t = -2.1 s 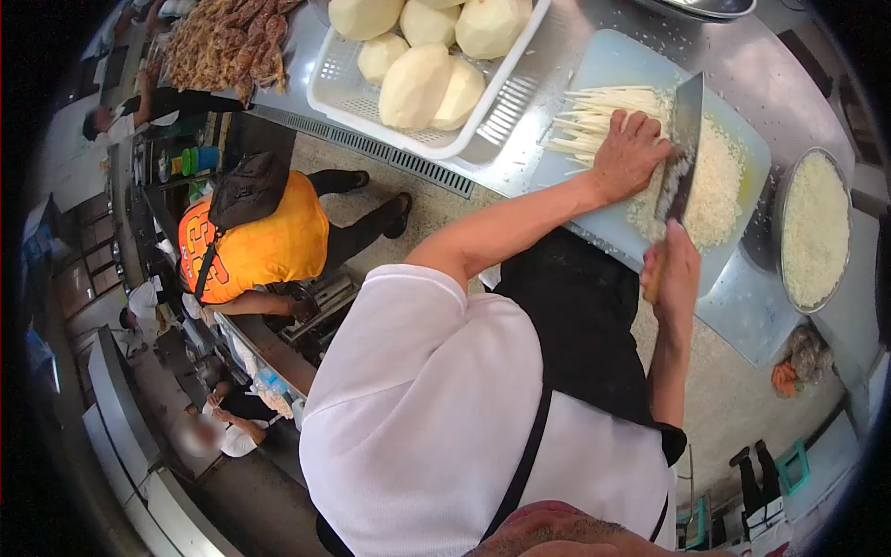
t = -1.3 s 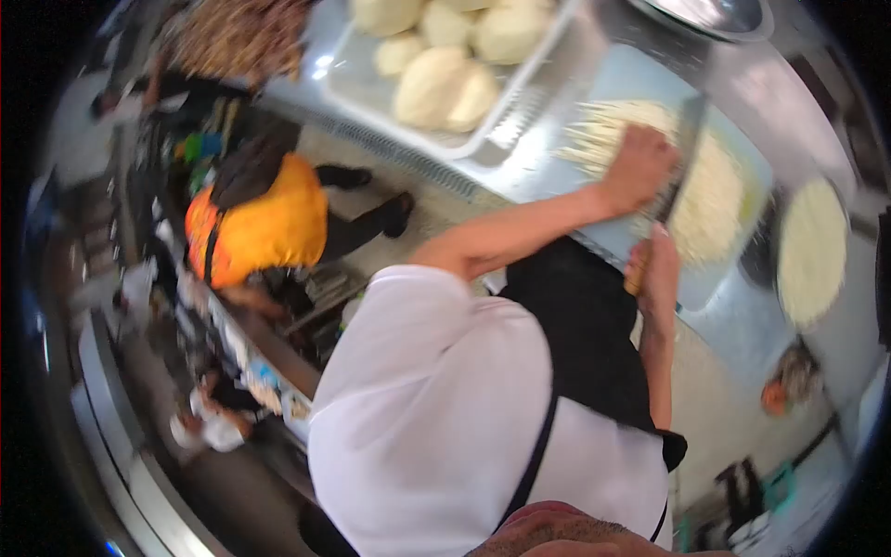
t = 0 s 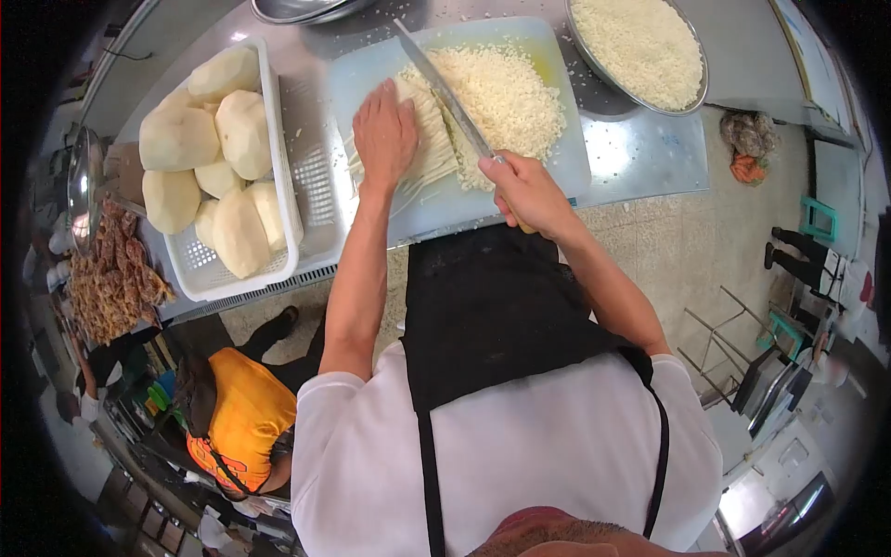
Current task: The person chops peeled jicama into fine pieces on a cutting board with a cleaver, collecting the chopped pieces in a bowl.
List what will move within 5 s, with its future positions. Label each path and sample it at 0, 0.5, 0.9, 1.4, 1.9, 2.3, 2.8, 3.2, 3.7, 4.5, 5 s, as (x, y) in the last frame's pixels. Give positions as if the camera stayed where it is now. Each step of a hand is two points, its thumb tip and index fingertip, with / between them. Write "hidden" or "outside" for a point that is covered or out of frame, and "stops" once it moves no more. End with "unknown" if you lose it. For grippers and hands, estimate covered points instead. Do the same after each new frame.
cleaver with wooden handle: (461, 116) (443, 101) (448, 108) (451, 109) (442, 112) (441, 100) (431, 93) (427, 99) (435, 105) (452, 122) (447, 120)
left hand: (407, 104)/(390, 80) (430, 113)/(429, 100) (430, 114)/(428, 100) unknown
right hand: (483, 155)/(487, 180) (468, 154)/(472, 166) (470, 156)/(473, 173) (469, 150)/(474, 170) (456, 156)/(460, 174) (468, 146)/(480, 160) (459, 135)/(460, 139) (460, 144)/(473, 160) (466, 147)/(478, 164) (466, 158)/(472, 166) (470, 169)/(473, 188)

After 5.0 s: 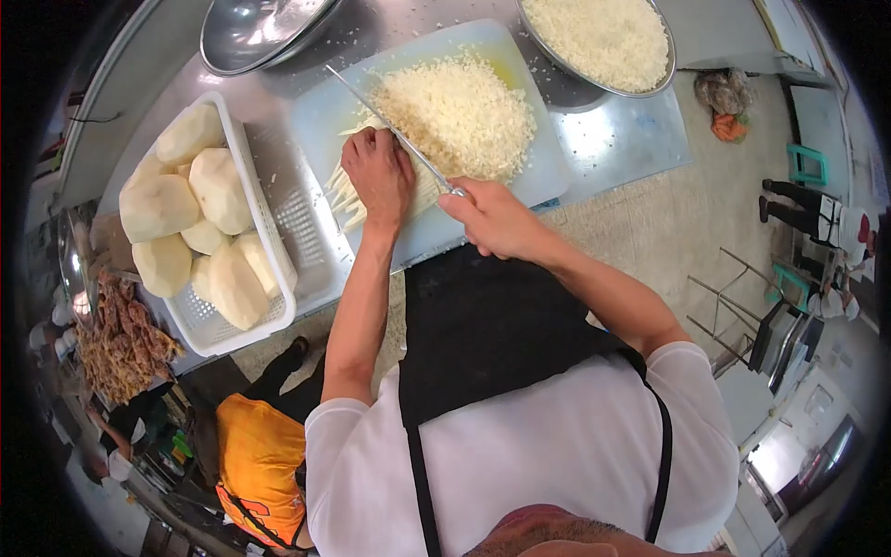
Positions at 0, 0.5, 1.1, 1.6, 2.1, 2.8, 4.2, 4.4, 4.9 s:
cleaver with wooden handle: (412, 150) (413, 147) (394, 128) (381, 131) (384, 138) (400, 138) (444, 153) (448, 164) (417, 150)
left hand: (397, 151)/(392, 136) (374, 134)/(367, 120) (372, 139)/(370, 127) (370, 138)/(367, 128) (372, 139)/(366, 133) (366, 137)/(364, 132) (422, 180)/(385, 139) (408, 165)/(386, 136) (404, 149)/(401, 142)
right hand: (443, 197)/(450, 213) (434, 186)/(439, 198) (429, 167)/(438, 171) (414, 165)/(436, 178) (426, 175)/(447, 182) (437, 180)/(446, 186) (487, 202)/(475, 187) (486, 214)/(479, 198) (449, 199)/(449, 191)

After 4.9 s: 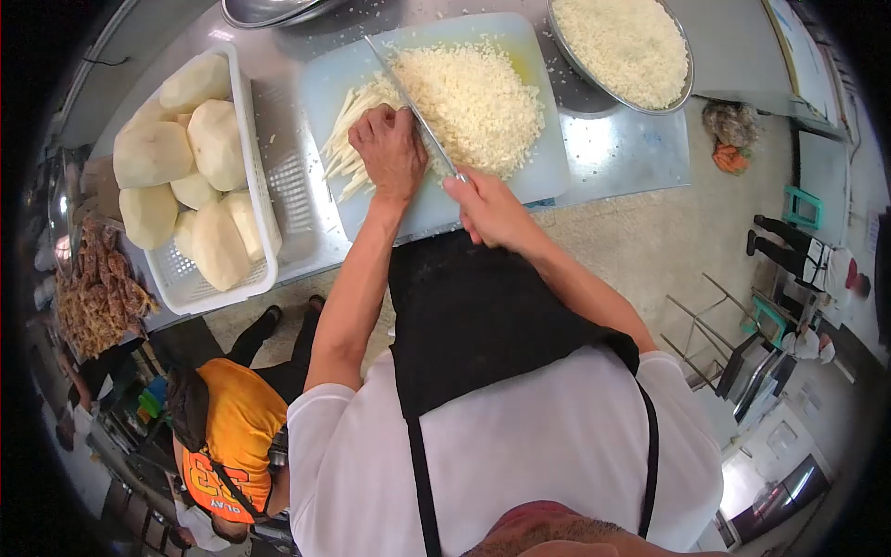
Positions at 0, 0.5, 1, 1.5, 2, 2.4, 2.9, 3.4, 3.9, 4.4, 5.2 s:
cleaver with wooden handle: (425, 130) (432, 141) (430, 133) (428, 141) (429, 138) (416, 126) (423, 134) (420, 132) (423, 136) (437, 132) (447, 141)
bunch of jicama strips: (369, 135) (369, 133) (372, 136) (370, 134) (370, 133) (368, 132) (367, 132) (366, 132) (386, 152) (387, 143) (383, 157)
left hand: (411, 127)/(409, 119) (410, 128)/(412, 116) (408, 129)/(407, 116) (409, 131)/(409, 120) (409, 131)/(412, 118) (404, 130)/(405, 119) (403, 129)/(404, 118) (403, 131)/(405, 118) (385, 112)/(382, 99) (389, 120)/(362, 98) (320, 195)/(315, 198)
right hand: (449, 182)/(449, 175) (449, 196)/(445, 188) (445, 176)/(438, 179) (443, 195)/(437, 193) (435, 187)/(437, 208) (436, 174)/(438, 190) (436, 182)/(440, 207) (430, 175)/(426, 185) (432, 181)/(423, 188) (453, 168)/(451, 191) (466, 192)/(459, 190)

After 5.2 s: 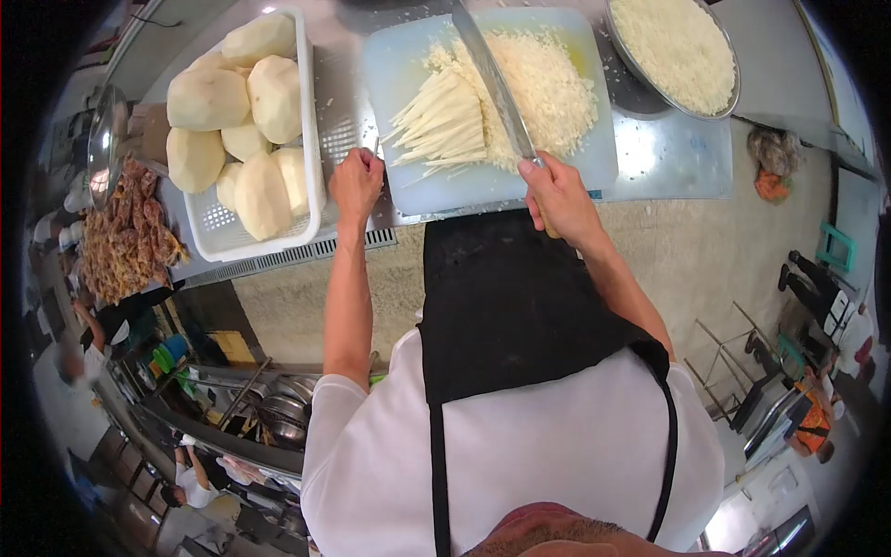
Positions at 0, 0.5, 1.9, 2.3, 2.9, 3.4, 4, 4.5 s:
cleaver with wooden handle: (507, 114) (510, 111) (490, 112) (485, 98) (478, 100) (468, 85) stops
left hand: (372, 159)/(367, 163) (425, 113)/(419, 110) (461, 92)/(460, 80) (460, 95)/(456, 79) (447, 82)/(442, 64) (446, 87)/(444, 78) stops
right hand: (521, 163)/(513, 164) (526, 172)/(525, 162) (517, 167)/(517, 165) (503, 143)/(510, 166) (489, 137)/(491, 157) (497, 131)/(505, 150) stops

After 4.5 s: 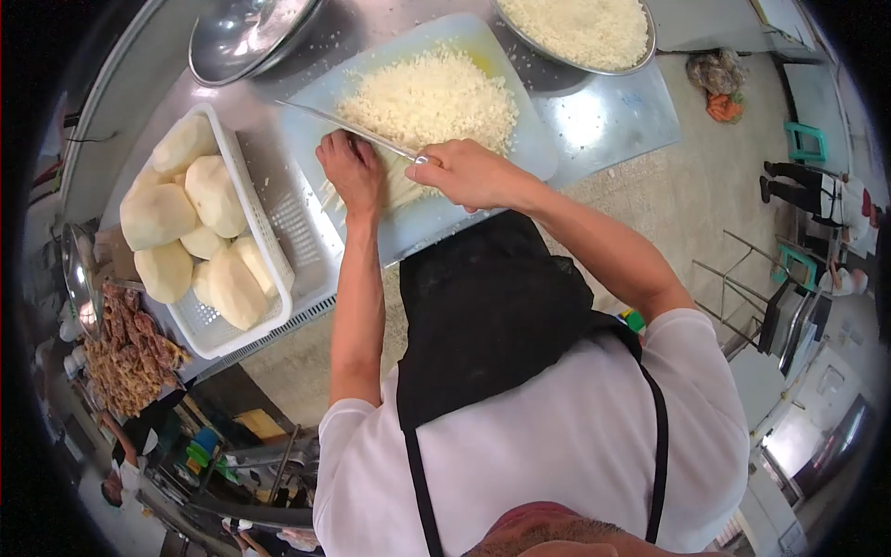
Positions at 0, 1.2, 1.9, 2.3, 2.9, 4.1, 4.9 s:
cleaver with wooden handle: (369, 135) (398, 143) (396, 149) (387, 148) (386, 149) (382, 143) (382, 152)
bunch of jicama strips: (374, 178) (363, 164) (351, 174) (351, 169) stops
left hand: (358, 141)/(354, 134) (418, 176)/(364, 135) (377, 151)/(373, 139) stops
right hand: (409, 169)/(438, 182) (431, 191)/(436, 196) (429, 193)/(440, 201) (421, 192)/(425, 195) (408, 185)/(420, 200) (408, 180)/(413, 192) (405, 191)/(406, 199)

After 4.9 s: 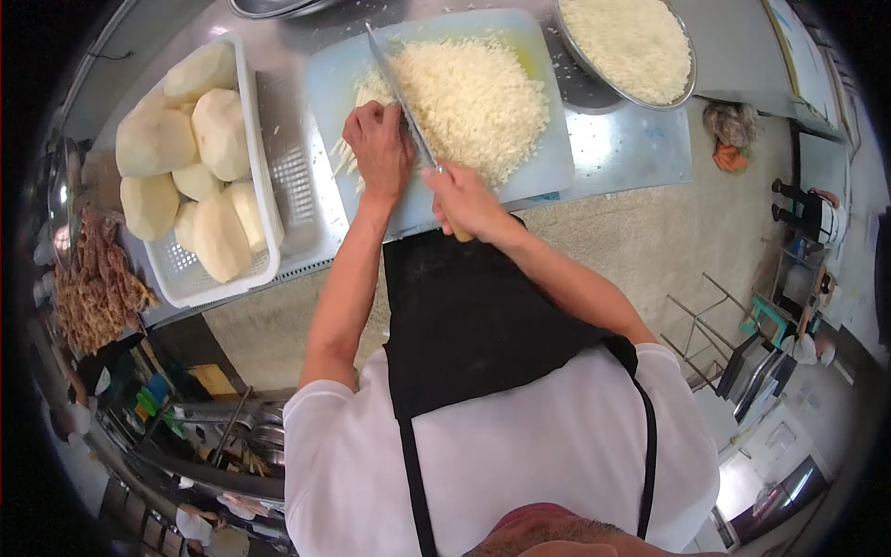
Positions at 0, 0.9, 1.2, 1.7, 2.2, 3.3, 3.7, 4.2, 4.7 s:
cleaver with wooden handle: (412, 125) (409, 118) (407, 115) (408, 131) (419, 129) (407, 113) (406, 106) (410, 124) (409, 124)
bunch of jicama strips: (365, 134) (365, 129) (365, 127) (363, 125) (371, 131) (389, 145) (392, 148) (387, 148) (374, 139)
left hand: (399, 124)/(399, 109) (395, 127)/(395, 114) (395, 130)/(395, 118) (393, 128)/(397, 108) (384, 117)/(364, 93) (392, 118)/(393, 109) (392, 114)/(391, 109) (388, 118)/(387, 109) (395, 124)/(395, 109)
right hand: (428, 171)/(424, 179) (425, 159)/(426, 178) (421, 161)/(423, 183) (415, 170)/(416, 187) (431, 161)/(434, 180) (430, 157)/(442, 174) (436, 150)/(448, 166) (433, 159)/(445, 173) (429, 168)/(437, 189)

